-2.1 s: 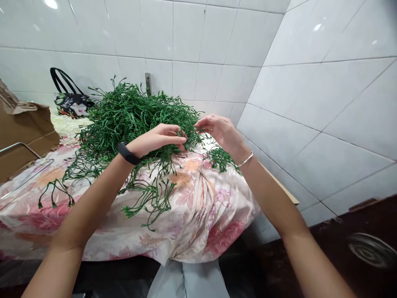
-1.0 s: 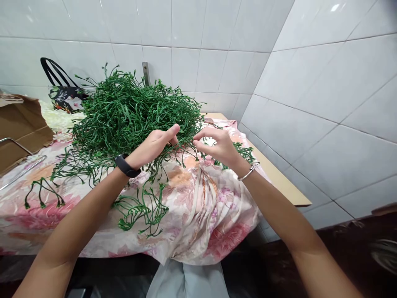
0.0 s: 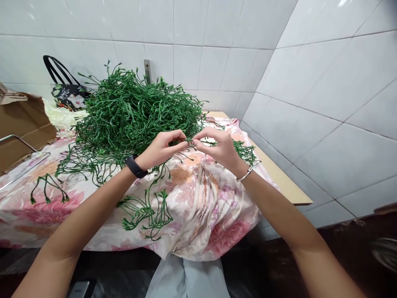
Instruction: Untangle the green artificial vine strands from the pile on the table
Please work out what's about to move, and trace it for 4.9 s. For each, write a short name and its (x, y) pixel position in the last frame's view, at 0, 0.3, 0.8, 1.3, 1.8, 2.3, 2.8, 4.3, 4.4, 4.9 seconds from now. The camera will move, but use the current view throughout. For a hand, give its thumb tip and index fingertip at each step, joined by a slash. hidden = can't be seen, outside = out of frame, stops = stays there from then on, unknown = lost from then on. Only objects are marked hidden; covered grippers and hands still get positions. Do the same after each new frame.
small green vine sprig: hidden hidden hidden (190, 156) (221, 128) (215, 135) hidden hidden hidden hidden
left hand: (189, 143)/(186, 146) (192, 151)/(187, 153) (188, 146)/(190, 146) (193, 149)/(191, 152) (181, 130)/(183, 133) (180, 129)/(184, 132) (190, 144)/(189, 132) (194, 151)/(188, 158) (194, 150)/(188, 157) (184, 145)/(174, 156)
right hand: (194, 141)/(195, 143) (190, 153)/(191, 150) (194, 143)/(192, 146) (190, 152)/(193, 149) (235, 125)/(235, 129) (221, 138)/(225, 140) (187, 151)/(189, 146) (193, 157)/(193, 153) (193, 155)/(196, 155) (220, 128)/(224, 144)

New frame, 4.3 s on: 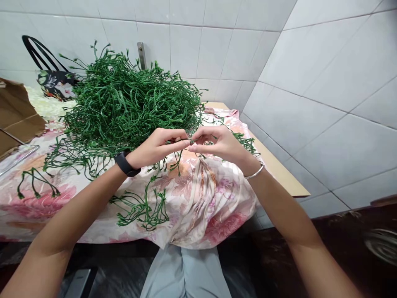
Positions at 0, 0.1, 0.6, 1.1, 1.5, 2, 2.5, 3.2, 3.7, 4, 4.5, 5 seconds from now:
left hand: (191, 142)/(185, 150) (191, 142)/(185, 149) (181, 136)/(169, 148) (171, 132)/(179, 138) (189, 143)/(189, 137) (188, 142)/(195, 115) (186, 142)/(190, 134) (181, 132)/(181, 133) (190, 140)/(187, 138) (188, 141)/(193, 137) (187, 146)/(183, 150) (184, 147)/(177, 154)
right hand: (189, 150)/(190, 145) (190, 147)/(193, 147) (219, 117)/(224, 135) (222, 128)/(225, 129) (197, 137)/(194, 129) (192, 143)/(193, 141) (197, 138)/(196, 138) (193, 139)/(197, 122) (192, 138)/(192, 135) (193, 140)/(192, 140) (192, 143)/(198, 151) (191, 146)/(190, 149)

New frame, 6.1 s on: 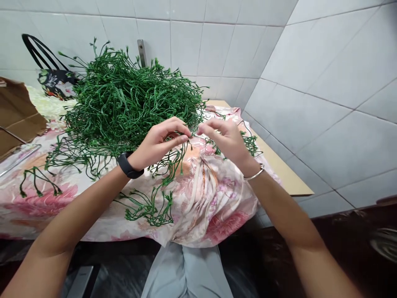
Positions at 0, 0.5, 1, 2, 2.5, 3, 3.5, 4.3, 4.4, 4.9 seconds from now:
tangled bunch of green vine strands: (159, 182) (157, 178) (157, 177) (168, 192) (167, 192) (164, 191) (159, 186) stops
small green vine sprig: (200, 138) (187, 183) (203, 147) hidden hidden hidden hidden hidden hidden hidden
left hand: (189, 139)/(191, 138) (182, 128)/(184, 128) (171, 117)/(173, 114) (193, 151)/(195, 131) (192, 150)/(200, 125) (188, 140)/(187, 128) (184, 143)/(188, 140) (190, 143)/(185, 144) (190, 144)/(186, 145) (186, 141)/(181, 146)
right hand: (201, 124)/(200, 133) (193, 174)/(192, 163) (210, 136)/(212, 138) (196, 145)/(186, 134) (193, 134)/(200, 115) (199, 131)/(200, 131) (194, 139)/(196, 138) (191, 144)/(191, 145) (193, 144)/(195, 148) (195, 138)/(202, 150)

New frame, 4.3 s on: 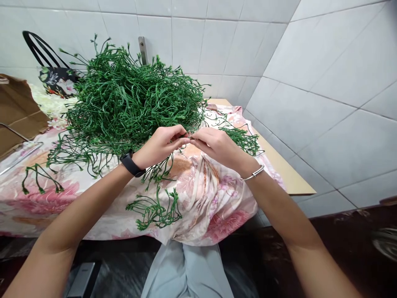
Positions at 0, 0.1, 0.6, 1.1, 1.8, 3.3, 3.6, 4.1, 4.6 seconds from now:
tangled bunch of green vine strands: (160, 184) (160, 184) (160, 186) (158, 183) (160, 183) (160, 184) (168, 184) (198, 184) (197, 180)
left hand: (192, 141)/(187, 142) (191, 142)/(187, 143) (188, 139)/(182, 144) (189, 134)/(195, 131) (195, 142)/(199, 133) (185, 123)/(188, 127) (188, 127)/(188, 131) (195, 138)/(195, 137) (190, 143)/(180, 138)
right hand: (192, 142)/(192, 144) (194, 142)/(197, 146) (196, 136)/(203, 148) (222, 121)/(233, 105) (203, 136)/(201, 142) (213, 116)/(224, 111) (181, 155)/(188, 157) (197, 134)/(200, 128) (204, 125)/(202, 126)

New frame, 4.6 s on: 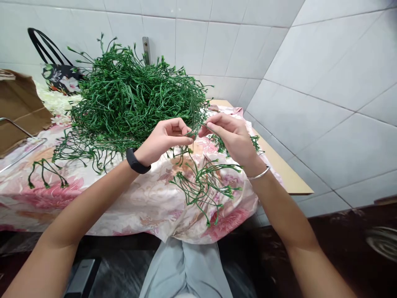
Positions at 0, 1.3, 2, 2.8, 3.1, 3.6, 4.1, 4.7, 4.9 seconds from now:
small green vine sprig: hidden (208, 134) (209, 133) (210, 130) (212, 128) (212, 129) (212, 123) (217, 120) (216, 121)
left hand: (194, 142)/(184, 136) (196, 135)/(190, 138) (198, 134)/(195, 139) (194, 138)/(191, 143) (194, 138)/(192, 142) (195, 137)/(194, 138) (194, 136)/(187, 142) (198, 132)/(187, 138) (196, 136)/(186, 143)
right hand: (208, 124)/(206, 126) (203, 139)/(196, 133) (205, 123)/(203, 131) (198, 137)/(197, 139) (201, 135)/(203, 146) (202, 135)/(201, 142) (198, 133)/(201, 139) (205, 127)/(205, 138) (212, 124)/(213, 136)

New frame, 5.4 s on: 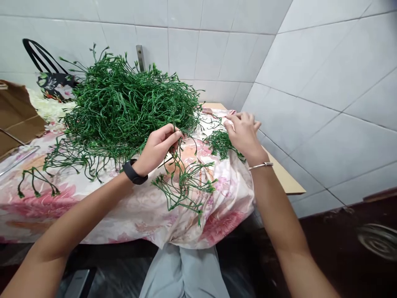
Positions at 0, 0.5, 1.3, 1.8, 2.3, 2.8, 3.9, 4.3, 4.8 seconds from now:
small green vine sprig: hidden (196, 135) (199, 136) (199, 134) (213, 122) hidden hidden hidden hidden
left hand: (182, 133)/(180, 140) (190, 142)/(182, 150) (188, 142)/(182, 150) (184, 145)/(176, 151) (184, 133)/(183, 141) (188, 136)/(190, 140) (193, 145)/(184, 150) (187, 159)/(187, 151) (193, 148)/(181, 147)
right hand: (225, 120)/(223, 120) (191, 144)/(186, 143) (191, 145)/(192, 150) (197, 130)/(197, 137) (222, 123)/(217, 127) (192, 143)/(191, 148) (196, 136)/(202, 138) (200, 138)/(200, 131) (198, 143)/(195, 138)

